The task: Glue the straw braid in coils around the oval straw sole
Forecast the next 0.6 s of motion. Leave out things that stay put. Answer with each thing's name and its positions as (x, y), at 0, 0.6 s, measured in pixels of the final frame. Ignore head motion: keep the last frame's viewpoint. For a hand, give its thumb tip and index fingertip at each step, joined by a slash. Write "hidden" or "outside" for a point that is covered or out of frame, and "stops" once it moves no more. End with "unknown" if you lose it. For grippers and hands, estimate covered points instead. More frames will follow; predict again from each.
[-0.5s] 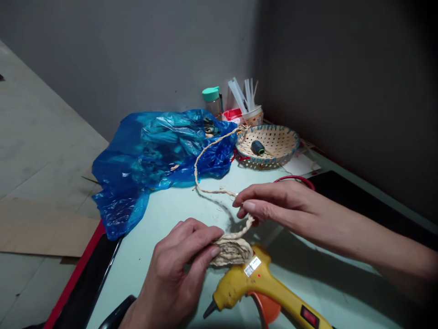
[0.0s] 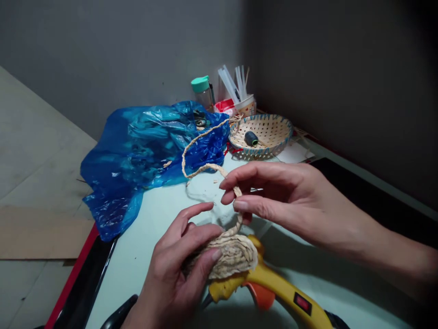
oval coiled straw sole: (229, 257) (242, 278)
long straw braid: (198, 171) (199, 182)
left hand: (210, 245)/(224, 239) (231, 257)/(229, 235)
right hand: (228, 201)/(223, 192) (218, 217)/(216, 202)

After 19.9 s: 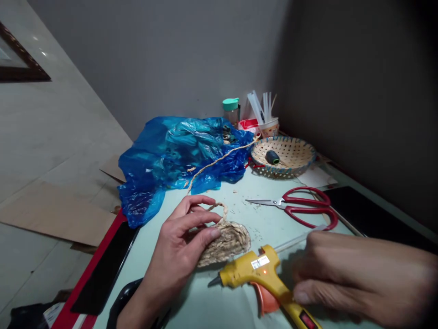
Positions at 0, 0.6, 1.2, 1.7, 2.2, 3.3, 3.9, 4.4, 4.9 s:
oval coiled straw sole: (223, 243) (239, 268) (232, 249) (230, 244) (225, 239) (220, 235) stops
long straw braid: (198, 174) (201, 191) (227, 182) (227, 183) (226, 181) (231, 181) (242, 180) (262, 184) (262, 184)
left hand: (217, 226)/(224, 226) (233, 245)/(244, 252) (226, 232)/(239, 220) (225, 230)/(239, 221) (220, 224)/(232, 216) (217, 218)/(222, 209) (219, 216)/(220, 208) (217, 213)/(218, 206) (218, 212)/(216, 204)
right hand: (287, 283)/(315, 300) (261, 232)/(252, 242) (266, 228)/(267, 239) (262, 224)/(261, 238) (256, 223)/(252, 230) (259, 219)/(248, 223) (257, 226)/(247, 227) (252, 230)/(242, 227) (249, 234)/(238, 226)

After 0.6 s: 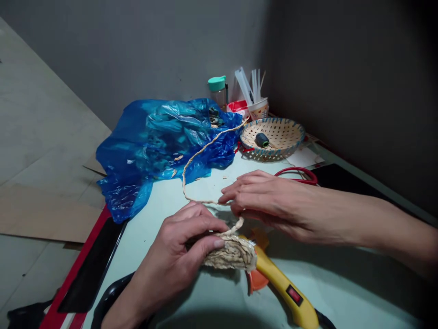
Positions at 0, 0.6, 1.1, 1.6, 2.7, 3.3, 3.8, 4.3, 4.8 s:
oval coiled straw sole: (227, 253) (220, 234) (217, 230) (213, 226) (207, 222) stops
long straw braid: (185, 178) (212, 166) (212, 168) (212, 166) (218, 165) (229, 164) (250, 166) stops
left hand: (221, 230)/(232, 236) (214, 218)/(226, 205) (212, 216)/(226, 206) (208, 211)/(220, 201) (205, 205)/(209, 195) (206, 203)/(207, 194) (204, 200)/(205, 192) (205, 198)/(203, 191) (203, 200)/(201, 191)
right hand: (248, 215)/(240, 225) (252, 211)/(255, 222) (249, 207)/(250, 221) (243, 207)/(241, 213) (247, 202)/(237, 207) (245, 210)/(236, 211) (241, 214)/(230, 212) (237, 218)/(226, 211) (237, 223)/(224, 211)

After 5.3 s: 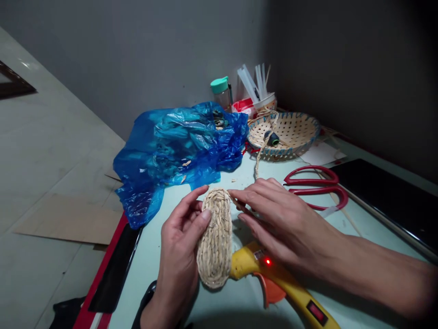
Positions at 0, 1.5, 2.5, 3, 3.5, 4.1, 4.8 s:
oval coiled straw sole: (215, 239) (227, 237) (210, 217) (219, 204) (228, 202) (227, 210) (225, 204)
long straw braid: (257, 168) (256, 167) (241, 171) (251, 160) (258, 155) (261, 146) (256, 146)
left hand: (213, 205)/(205, 187) (219, 213)/(207, 186) (191, 196)/(176, 183) (156, 190)/(149, 188) (191, 196)/(191, 190) (181, 190)/(178, 205) (181, 191)/(185, 192)
right hand: (244, 212)/(228, 201) (245, 221)/(224, 193) (238, 236)/(229, 214) (247, 207)/(234, 190) (255, 192)/(244, 193) (255, 182)/(245, 186) (256, 180)/(247, 182)

